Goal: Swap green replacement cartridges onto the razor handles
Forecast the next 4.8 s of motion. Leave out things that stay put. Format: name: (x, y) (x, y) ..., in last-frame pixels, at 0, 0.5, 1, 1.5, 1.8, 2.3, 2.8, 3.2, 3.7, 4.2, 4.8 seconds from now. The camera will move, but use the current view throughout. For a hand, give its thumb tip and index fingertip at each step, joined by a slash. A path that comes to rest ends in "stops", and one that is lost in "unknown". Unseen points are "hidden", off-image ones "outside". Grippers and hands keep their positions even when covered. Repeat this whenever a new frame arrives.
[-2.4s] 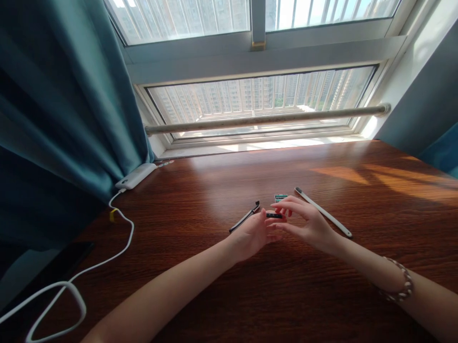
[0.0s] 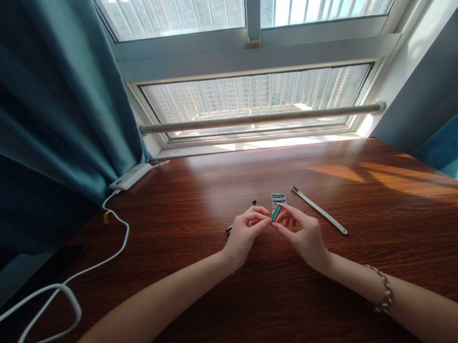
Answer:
green razor cartridge: (276, 213) (297, 191) (302, 197) (296, 210) (291, 215) (294, 212) (294, 209) (292, 210) (293, 210) (293, 210) (295, 215)
green razor cartridge: (278, 196) (278, 196) (281, 196) (273, 203) (268, 208) (275, 211) (278, 211) (276, 210) (277, 211) (277, 210) (279, 213)
clear plastic cartridge tray: (279, 200) (279, 200) (282, 201) (280, 208) (275, 212) (282, 212) (285, 212) (284, 211) (284, 210) (285, 211) (287, 214)
left hand: (271, 220)/(275, 224) (269, 210)/(269, 196) (283, 213)/(282, 196) (289, 222)/(274, 200) (291, 230)/(278, 200) (290, 226)/(282, 205) (289, 226)/(283, 204) (287, 224)/(281, 203) (287, 225)/(282, 203) (288, 225)/(282, 204) (290, 229)/(284, 207)
right hand: (275, 224)/(277, 206) (295, 199)/(296, 190) (301, 205)/(301, 195) (297, 221)/(293, 201) (292, 228)/(289, 205) (294, 226)/(292, 202) (296, 224)/(291, 200) (297, 224)/(291, 199) (296, 222)/(291, 200) (298, 219)/(293, 201) (297, 226)/(293, 204)

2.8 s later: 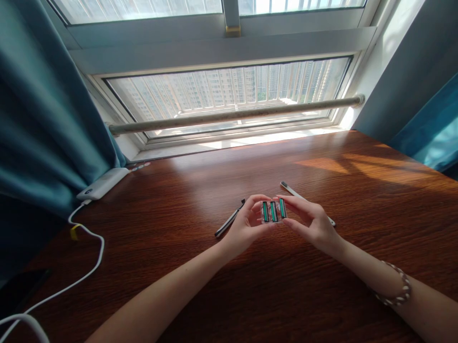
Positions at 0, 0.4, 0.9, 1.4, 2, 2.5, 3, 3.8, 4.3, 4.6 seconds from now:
green razor cartridge: (282, 208) (280, 208) (281, 209) (281, 209) (283, 213) (288, 221) (286, 222) (287, 224) (288, 227) (287, 247)
green razor cartridge: (266, 212) (264, 210) (264, 211) (265, 210) (267, 213) (272, 220) (272, 222) (274, 223) (274, 228) (273, 235)
clear plastic cartridge tray: (273, 212) (272, 210) (272, 210) (273, 210) (275, 213) (280, 220) (279, 222) (280, 223) (281, 228) (280, 241)
left hand: (277, 226)/(271, 203) (276, 224)/(269, 202) (276, 225)/(270, 202) (276, 225)/(270, 203) (279, 228)/(272, 206) (283, 235)/(278, 213) (282, 235)/(278, 214) (284, 236)/(281, 216) (287, 242)/(285, 221) (282, 253)/(285, 232)
right hand: (285, 222)/(279, 198) (286, 222)/(279, 197) (285, 221)/(278, 199) (286, 217)/(281, 200) (286, 224)/(281, 203) (278, 230)/(273, 213) (278, 231)/(273, 215) (279, 233)/(275, 219) (279, 237)/(274, 226) (279, 238)/(276, 232)

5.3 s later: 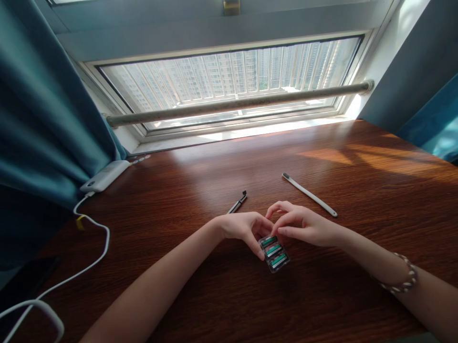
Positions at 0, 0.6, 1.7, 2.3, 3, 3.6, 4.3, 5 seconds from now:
green razor cartridge: (278, 261) (280, 262) (276, 205) (273, 206) (274, 199) (274, 199) (274, 199) hidden
green razor cartridge: (269, 242) (273, 245) (285, 199) (284, 203) (285, 199) (288, 196) (293, 195) (286, 203)
clear plastic cartridge tray: (274, 253) (275, 255) (271, 202) (270, 201) (273, 194) stops
black and silver razor handle: (234, 209) (234, 209) (234, 209) (234, 209) (234, 209) (243, 206) (253, 204) (269, 209)
left hand: (265, 263)/(286, 245) (266, 263)/(282, 248) (268, 209)/(269, 190) (268, 207)/(264, 194) (271, 209)/(274, 200) (260, 196)/(258, 184) (258, 188)/(258, 194) (292, 217)/(277, 191)
right hand: (280, 234)/(276, 241) (275, 244)/(276, 242) (287, 196)/(284, 198) (286, 200)/(284, 203) (287, 196)/(285, 199) (290, 193)/(289, 196) (297, 192)/(293, 195) (290, 202)/(285, 205)

